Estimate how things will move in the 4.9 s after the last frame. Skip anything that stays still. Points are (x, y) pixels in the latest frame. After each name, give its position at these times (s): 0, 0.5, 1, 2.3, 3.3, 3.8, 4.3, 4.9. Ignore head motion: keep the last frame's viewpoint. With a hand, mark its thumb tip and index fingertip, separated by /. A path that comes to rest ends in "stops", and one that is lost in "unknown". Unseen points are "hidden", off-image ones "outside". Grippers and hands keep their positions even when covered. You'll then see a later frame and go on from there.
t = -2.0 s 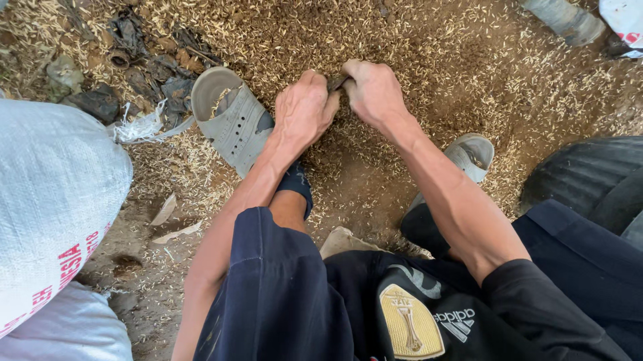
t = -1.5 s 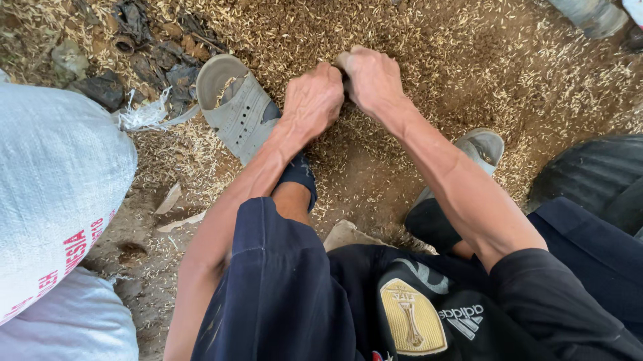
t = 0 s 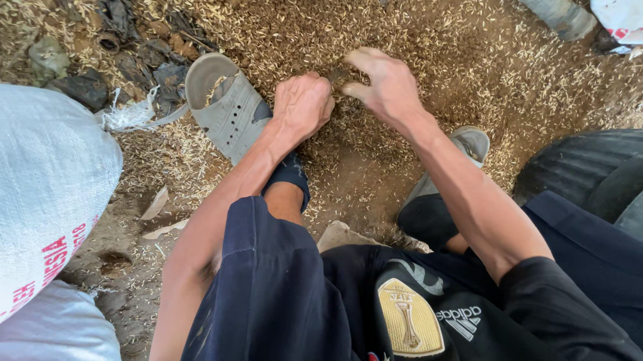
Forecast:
small black plastic seedling bag: (340, 80) (338, 83) (303, 58) (305, 60) (310, 69) (323, 62) (328, 56) (324, 70)
left hand: (323, 106)/(319, 105) (328, 92)/(319, 91) (283, 40)/(275, 44) (277, 57)/(278, 37) (299, 74)/(291, 81) (303, 58)/(299, 56) (309, 46)/(304, 49) (311, 40)/(317, 32)
right hand: (348, 89)/(347, 58) (358, 93)/(361, 94) (324, 41)/(325, 39) (332, 83)/(330, 44) (311, 67)/(310, 33) (341, 145)/(336, 106) (359, 98)/(355, 94) (335, 63)/(332, 45)

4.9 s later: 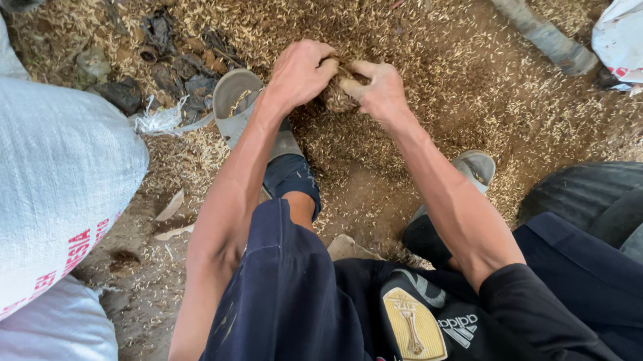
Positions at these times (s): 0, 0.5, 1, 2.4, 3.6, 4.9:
small black plastic seedling bag: (340, 90) (338, 81) (333, 73) (338, 88) (313, 81) outside
left hand: (330, 62)/(335, 55) (320, 74)/(317, 56) (321, 81)/(316, 79) (322, 111)/(315, 58) (281, 97)/(283, 71) (287, 13)/outside
right hand: (350, 84)/(348, 68) (358, 92)/(367, 68) (338, 75)/(338, 57) (348, 116)/(361, 68) (324, 60)/(332, 2) outside

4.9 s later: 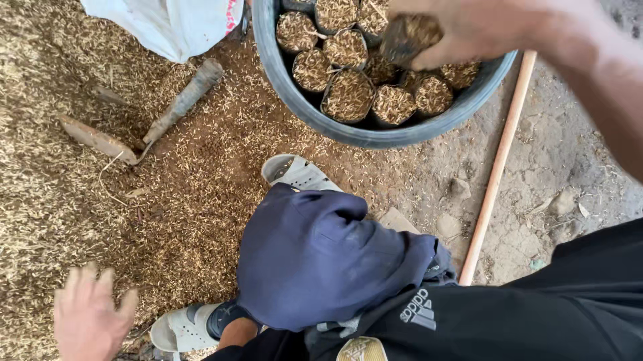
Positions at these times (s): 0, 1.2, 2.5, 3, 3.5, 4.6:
small black plastic seedling bag: (410, 38) (387, 65) hidden hidden hidden hidden
small black plastic seedling bag: hidden hidden hidden (152, 342) (236, 309) (236, 309)
left hand: (135, 291)/(109, 270) (176, 269)/(162, 244) outside (157, 334)/(158, 332) (227, 322)/(224, 316) (160, 335)/(148, 338)
right hand: (413, 71)/(408, 31) (398, 71)/outside (201, 206)/(184, 217) (238, 257)/(224, 251) (188, 312)/(173, 310) (160, 320)/(135, 331)

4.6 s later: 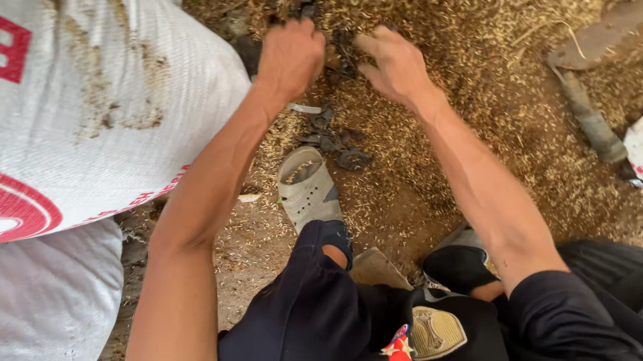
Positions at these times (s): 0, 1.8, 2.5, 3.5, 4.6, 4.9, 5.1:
small black plastic seedling bag: (353, 159) (353, 159) (370, 145) (406, 141) (392, 163) (353, 129) (346, 126)
left hand: (310, 46)/(311, 30) (339, 91)/(335, 78) (342, 120)/(344, 104) (394, 151)/(393, 145) (373, 151)/(380, 138) (328, 121)/(332, 111) (322, 122)/(325, 113)
right hand: (352, 61)/(346, 26) (479, 166)/(498, 160) (369, 151)/(373, 141) (388, 164)/(391, 156) (395, 169)/(394, 162) (459, 163)/(470, 154) (410, 152)/(413, 143)

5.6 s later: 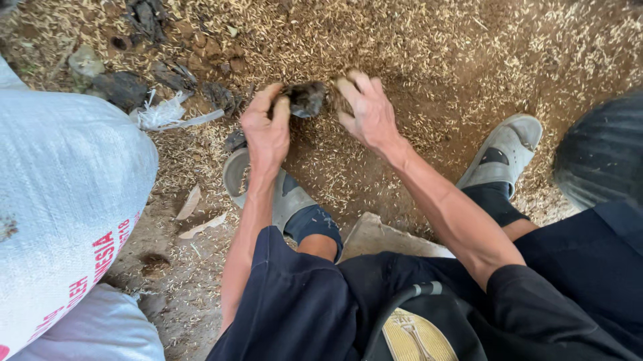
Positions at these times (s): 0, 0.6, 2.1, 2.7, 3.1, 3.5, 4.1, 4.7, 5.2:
left hand: (282, 99)/(280, 83) (307, 99)/(313, 83) (293, 84)/(284, 89) (298, 95)/(289, 105) (301, 97)/(295, 98) (289, 98)/(286, 95) (291, 89)/(287, 89) (269, 88)/(267, 75) (281, 93)/(280, 82)
right hand: (344, 112)/(340, 84) (335, 103)/(320, 67) (348, 128)/(337, 111) (366, 90)/(353, 89) (324, 106)/(318, 75) (320, 98)/(312, 66) (306, 90)/(299, 76) (349, 106)/(361, 60) (377, 124)/(369, 117)

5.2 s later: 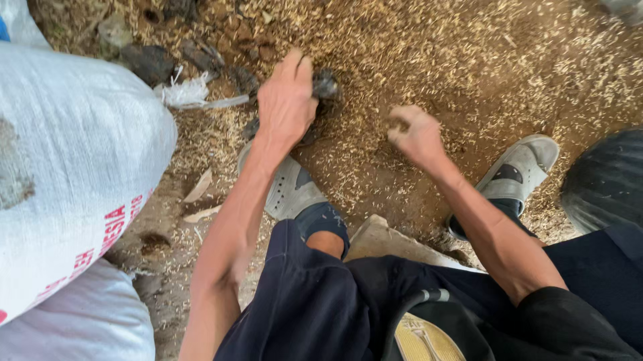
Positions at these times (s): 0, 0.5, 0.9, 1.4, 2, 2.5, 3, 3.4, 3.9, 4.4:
small black plastic seedling bag: (323, 86) (327, 89) (248, 35) (227, 47) (359, 108) (363, 105) (346, 97) (358, 103) (365, 104) (367, 105)
left hand: (302, 87)/(303, 75) (310, 88)/(301, 96) (227, 46)/(230, 51) (191, 62)/(205, 54) (344, 103)/(343, 86) (348, 92)/(342, 103) (338, 106)/(333, 101) (340, 106)/(334, 115) (349, 94)/(342, 102) (348, 97)/(347, 106)
right hand: (392, 129)/(385, 121) (361, 92)/(353, 65) (320, 116)/(312, 97) (290, 143)/(277, 126) (405, 130)/(398, 114) (390, 107)/(385, 93) (356, 99)/(352, 86) (453, 29)/outside (411, 111)/(403, 99) (392, 102)/(391, 81)

